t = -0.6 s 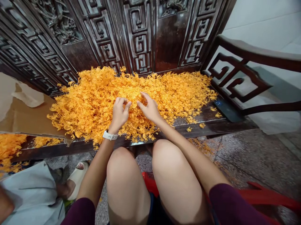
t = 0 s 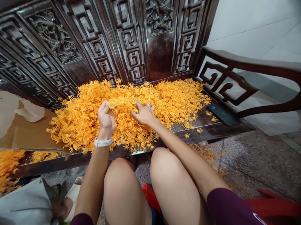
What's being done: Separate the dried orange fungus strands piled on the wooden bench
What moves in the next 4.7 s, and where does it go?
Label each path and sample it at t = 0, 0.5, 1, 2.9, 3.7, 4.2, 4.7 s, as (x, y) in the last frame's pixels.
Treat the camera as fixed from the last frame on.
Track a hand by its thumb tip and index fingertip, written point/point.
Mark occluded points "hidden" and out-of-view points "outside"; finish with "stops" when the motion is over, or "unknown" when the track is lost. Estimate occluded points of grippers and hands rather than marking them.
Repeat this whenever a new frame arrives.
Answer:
tangled orange fungus clump: (120, 102) (117, 101) (112, 102) (69, 114) (155, 116) (163, 116) (172, 116)
left hand: (111, 104)/(109, 108) (108, 104)/(102, 106) (103, 107)/(97, 104) (56, 98)/(58, 106) unknown
right hand: (130, 112)/(135, 101) (128, 106)/(140, 93) (133, 112)/(141, 93) (132, 99)/(138, 95) (166, 106)/(170, 106) unknown

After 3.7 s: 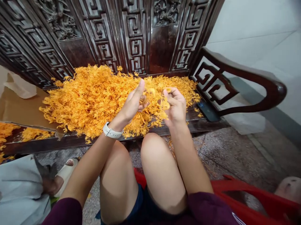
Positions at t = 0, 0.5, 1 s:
tangled orange fungus clump: (153, 100) (160, 101) (167, 101)

